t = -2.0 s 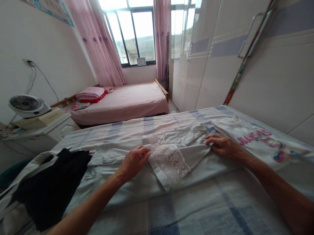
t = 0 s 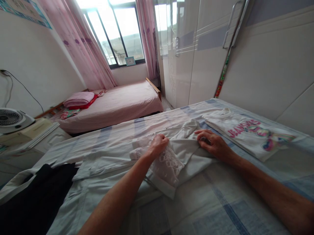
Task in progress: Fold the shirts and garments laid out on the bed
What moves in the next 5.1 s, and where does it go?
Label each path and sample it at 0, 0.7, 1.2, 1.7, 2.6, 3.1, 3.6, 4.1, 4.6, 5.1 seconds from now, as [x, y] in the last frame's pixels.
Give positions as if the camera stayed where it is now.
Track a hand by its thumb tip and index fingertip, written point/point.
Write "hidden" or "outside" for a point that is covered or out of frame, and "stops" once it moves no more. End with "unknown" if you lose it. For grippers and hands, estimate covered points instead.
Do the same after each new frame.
pale green T-shirt with lace sleeves and black script: [161, 164] [162, 155] [162, 155] [154, 157] [155, 162] [154, 163] [155, 163] [140, 170] [110, 182] [125, 166]
left hand: [167, 140]/[168, 145] [162, 172]/[162, 156] [83, 181]/[90, 171] [89, 175]/[95, 174] [107, 186]/[110, 171] [107, 186]/[110, 171] [107, 187]/[110, 171] [73, 183]/[90, 172] [1, 211]/[36, 184] [84, 220]/[101, 206]
right hand: [200, 142]/[199, 143] [194, 149]/[189, 139] [185, 144]/[180, 135] [175, 148]/[173, 140] [202, 132]/[207, 136] [200, 139]/[197, 141] [197, 140]/[198, 142] [161, 128]/[160, 123] [101, 150]/[105, 145] [132, 145]/[139, 146]

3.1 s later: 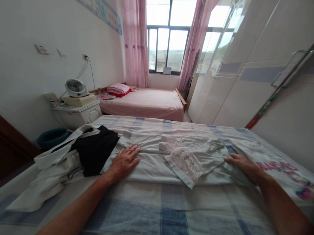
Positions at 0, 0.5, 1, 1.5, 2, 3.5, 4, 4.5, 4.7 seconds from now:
pale green T-shirt with lace sleeves and black script: [174, 160] [175, 160] [171, 156] [145, 155] [150, 151] [241, 119] [266, 166] stops
left hand: [138, 159]/[141, 150] [138, 159]/[141, 150] [126, 144]/[132, 143] [94, 139]/[106, 134] [143, 165]/[151, 163] [219, 115]/[219, 114] [246, 175]/[248, 172] [162, 158]/[164, 152] [160, 146]/[161, 140]
right hand: [224, 156]/[220, 158] [221, 156]/[221, 159] [199, 131]/[198, 127] [148, 130]/[148, 128] [163, 137]/[167, 140] [304, 104]/outside outside [216, 168]/[211, 157] [197, 155]/[196, 148]

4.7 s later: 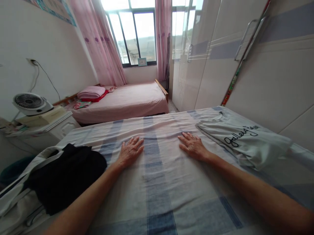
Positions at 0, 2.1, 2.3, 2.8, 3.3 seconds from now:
left hand: [142, 147]/[143, 140] [151, 125]/[149, 121] [151, 125]/[149, 121] [149, 124]/[147, 120] [145, 151]/[146, 143]
right hand: [180, 145]/[179, 138] [180, 113]/[183, 113] [180, 113]/[184, 112] [172, 128]/[176, 121] [189, 145]/[189, 137]

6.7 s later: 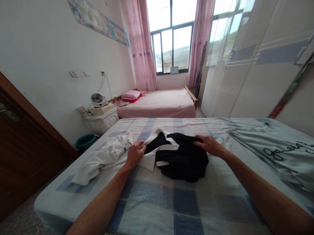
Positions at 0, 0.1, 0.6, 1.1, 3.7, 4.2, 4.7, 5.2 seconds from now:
black polo shirt with white collar: [178, 155] [178, 153] [176, 159] [177, 163] [175, 154] stops
left hand: [145, 144]/[146, 144] [141, 140]/[143, 139] [143, 141]/[143, 136] [152, 145]/[153, 146] [151, 127]/[150, 124] [135, 158]/[137, 147] [135, 157]/[136, 148] [133, 153]/[135, 148]
right hand: [194, 142]/[193, 142] [196, 135]/[195, 135] [199, 146]/[196, 144] [187, 144]/[186, 146] [199, 124]/[199, 122] [225, 155]/[225, 147] stops

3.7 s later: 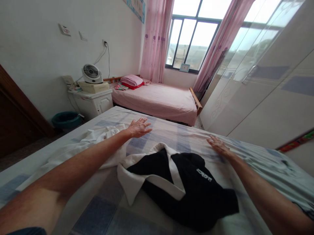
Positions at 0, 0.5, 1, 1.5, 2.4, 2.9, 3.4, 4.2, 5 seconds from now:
black polo shirt with white collar: [182, 184] [182, 184] [182, 184] [182, 184] [211, 149] [198, 206] [187, 192] [215, 181] [186, 185]
left hand: [151, 130]/[150, 125] [121, 175]/[127, 156] [121, 175]/[125, 157] [119, 168]/[124, 157] [130, 89]/[134, 88] [130, 168]/[124, 174] [150, 163]/[149, 159] [105, 103]/[110, 103] [134, 148]/[137, 145]
right hand: [208, 140]/[207, 137] [237, 193]/[235, 180] [238, 193]/[234, 179] [238, 193]/[234, 180] [293, 151]/[281, 149] [285, 212]/[273, 210] [249, 199]/[239, 188] outside [286, 201]/[265, 190]

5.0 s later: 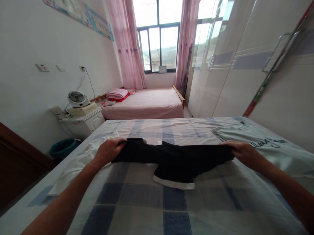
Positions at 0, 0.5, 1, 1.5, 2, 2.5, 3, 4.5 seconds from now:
black polo shirt with white collar: [172, 159] [168, 106] [186, 168] [179, 172] [182, 166] [183, 181] [180, 166] [191, 168]
left hand: [125, 143]/[128, 141] [121, 73]/[122, 71] [117, 175]/[122, 169] [142, 134]/[140, 130] [134, 131]/[134, 132] [131, 175]/[135, 168] [138, 125]/[141, 124] [122, 172]/[129, 161]
right hand: [230, 144]/[220, 142] [237, 84]/[233, 80] [258, 163]/[246, 160] [210, 141]/[209, 142] [222, 134]/[221, 134] [209, 164]/[203, 159] [203, 118]/[203, 121] unknown

